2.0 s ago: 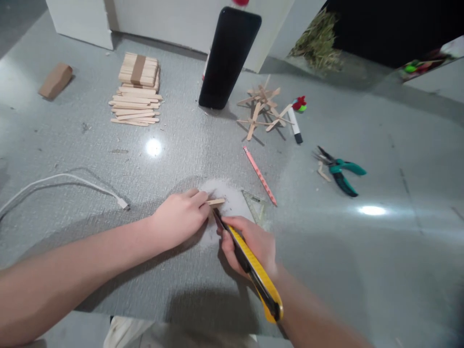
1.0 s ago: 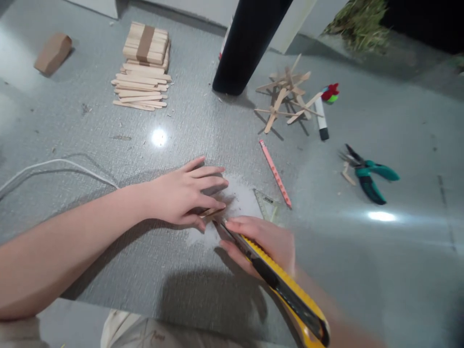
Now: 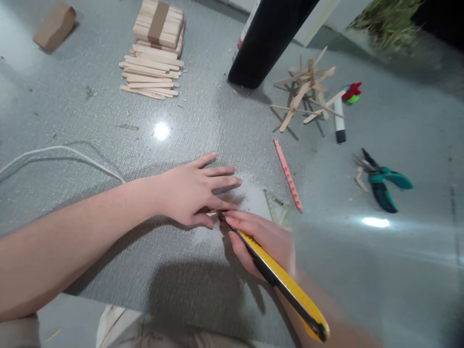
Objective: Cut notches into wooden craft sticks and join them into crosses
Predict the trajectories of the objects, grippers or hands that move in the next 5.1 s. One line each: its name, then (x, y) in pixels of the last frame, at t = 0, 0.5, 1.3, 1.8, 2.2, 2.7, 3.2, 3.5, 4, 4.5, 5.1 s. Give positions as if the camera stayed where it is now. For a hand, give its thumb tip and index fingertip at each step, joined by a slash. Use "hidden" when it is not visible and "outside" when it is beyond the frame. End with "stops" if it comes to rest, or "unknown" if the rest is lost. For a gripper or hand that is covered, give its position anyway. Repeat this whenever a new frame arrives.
yellow and black utility knife: (273, 268) (268, 274) (270, 272) (268, 271) (265, 276) (275, 269) (329, 272) (340, 260) (334, 253) (324, 249) (324, 250)
wooden craft stick: (217, 213) (217, 212) (217, 213) (217, 212) (217, 211) (216, 211) (222, 206) (226, 204) (214, 208) (214, 208) (215, 221)
left hand: (213, 226)/(235, 209) (214, 224)/(236, 211) (214, 226)/(235, 212) (214, 226)/(234, 211) (214, 224)/(235, 211) (213, 223)/(234, 210) (215, 226)/(219, 216) (224, 215)/(215, 218) (198, 148)/(196, 147) (200, 175)/(205, 177) (216, 206)/(218, 207)
right hand: (234, 230)/(223, 225) (231, 230)/(223, 229) (233, 231)/(225, 228) (232, 230)/(225, 228) (228, 231)/(224, 231) (235, 231)/(231, 225) (273, 231)/(259, 223) (285, 219)/(270, 214) (287, 216)/(270, 208) (279, 213)/(271, 201) (277, 214)/(265, 204)

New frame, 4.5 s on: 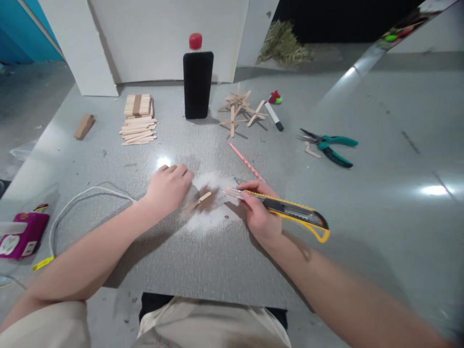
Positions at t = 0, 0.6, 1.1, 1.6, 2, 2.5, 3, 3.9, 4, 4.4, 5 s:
yellow and black utility knife: (280, 208) (279, 208) (277, 211) (286, 215) (284, 229) (255, 242) (253, 241) (253, 253) (256, 250) (255, 243) (255, 247)
wooden craft stick: (198, 201) (202, 211) (209, 209) (207, 219) (212, 218) stops
left hand: (184, 183)/(189, 184) (200, 200)/(204, 202) (202, 210)/(202, 212) (206, 226)/(212, 216) (208, 210)/(208, 211) (206, 207)/(209, 213) (207, 207)/(210, 214) (206, 206)/(207, 214) (206, 206)/(206, 214) (206, 205)/(207, 214) (208, 206)/(210, 216)
right hand: (241, 192)/(238, 187) (239, 193)/(235, 191) (237, 196)/(232, 197) (245, 197)/(241, 199) (243, 207)/(238, 207) (226, 222)/(218, 223) (224, 224)/(217, 224) (224, 231)/(220, 237) (226, 229)/(219, 232) (225, 223)/(219, 226) (222, 226)/(228, 240)

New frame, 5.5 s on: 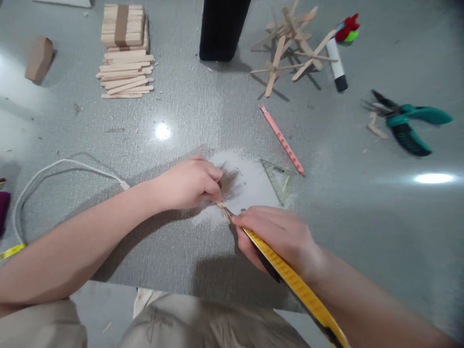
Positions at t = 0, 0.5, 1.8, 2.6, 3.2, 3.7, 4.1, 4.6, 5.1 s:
yellow and black utility knife: (283, 271) (298, 267) (303, 256) (299, 259) (299, 253) (276, 245) (270, 248) (269, 252) (268, 251)
wooden craft stick: (223, 210) (225, 211) (226, 212) (222, 214) (217, 197) (227, 201) stops
left hand: (217, 195)/(217, 204) (218, 197)/(218, 203) (220, 197)/(219, 203) (215, 195)/(218, 206) (208, 228)/(213, 219) (216, 227)/(214, 222) (218, 226)/(215, 225) (212, 226)/(211, 234) (212, 225)/(209, 240)
right hand: (240, 229)/(239, 243) (249, 227)/(240, 230) (251, 219)/(246, 223) (248, 221)/(242, 225) (252, 221)/(242, 219) (245, 221)/(235, 220) (243, 225)/(232, 220) stops

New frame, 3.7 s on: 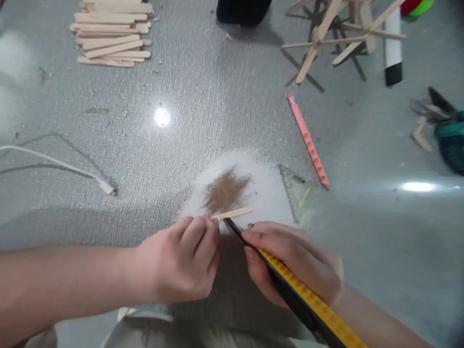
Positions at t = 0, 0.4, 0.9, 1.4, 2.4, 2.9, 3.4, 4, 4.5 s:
yellow and black utility knife: (297, 290) (288, 291) (287, 297) (285, 294) (319, 294) (320, 287) (320, 280) (293, 281) (277, 292)
wooden craft stick: (231, 214) (231, 212) (232, 211) (232, 211) (235, 221) (226, 196) (227, 201) (229, 207) (229, 208)
left hand: (217, 247)/(213, 236) (218, 247)/(214, 240) (211, 244)/(208, 250) (212, 243)/(206, 259) (217, 210)/(220, 211) (230, 231)/(227, 222) unknown
right hand: (253, 243)/(243, 245) (250, 247)/(239, 244) (248, 247)/(233, 247) (248, 245)/(236, 244) (267, 243)/(260, 237) unknown

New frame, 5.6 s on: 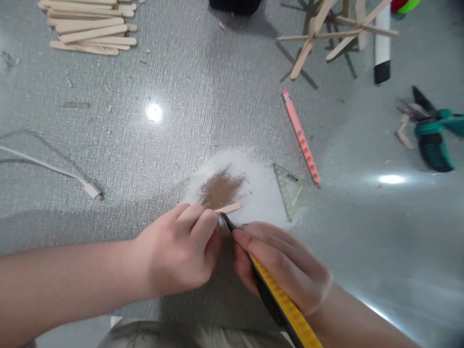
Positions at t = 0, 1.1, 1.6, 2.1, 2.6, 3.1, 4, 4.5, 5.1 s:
yellow and black utility knife: (277, 295) (269, 303) (262, 304) (281, 308) (279, 303) (264, 296) (268, 279) (258, 275) (254, 263)
wooden craft stick: (223, 210) (224, 209) (224, 209) (223, 211) (223, 207) (223, 204) (223, 204) (224, 197) (223, 197)
left hand: (215, 227)/(204, 244) (214, 232)/(207, 243) (210, 227)/(208, 237) (210, 236)/(217, 221) (210, 232)/(215, 221) (211, 229)/(214, 216) (207, 217)/(204, 217) (211, 213)/(201, 219) (205, 207)/(204, 206)
right hand: (245, 244)/(232, 243) (239, 248)/(226, 244) (235, 254)/(223, 249) (243, 248)/(232, 249) (237, 242)/(232, 240) (231, 243)/(227, 259) (232, 232)/(235, 258) (229, 225)/(239, 254) (242, 237)/(228, 245)

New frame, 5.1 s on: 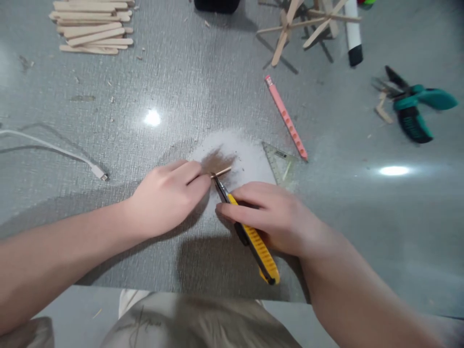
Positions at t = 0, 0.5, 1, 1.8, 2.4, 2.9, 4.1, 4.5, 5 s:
yellow and black utility knife: (248, 230) (242, 218) (230, 199) (231, 199) (284, 188) (281, 184) (272, 185) (269, 185) (267, 186)
wooden craft stick: (217, 174) (220, 171) (221, 170) (221, 168) (234, 178) (239, 196) (235, 201) (235, 193) (236, 189)
left hand: (201, 183)/(200, 185) (204, 181)/(202, 181) (202, 177)/(199, 185) (206, 179)/(202, 184) (216, 186)/(220, 189) (220, 203)/(228, 205) (221, 225)/(222, 213) (222, 219)/(221, 205) (227, 210)/(226, 202)
right hand: (236, 208)/(224, 219) (235, 223)/(225, 180) (241, 211)/(226, 185) (240, 210)/(226, 183) (258, 188)/(269, 172) (248, 191)/(265, 174) (241, 193)/(258, 181) (242, 186)/(256, 177) (239, 189)/(255, 179)

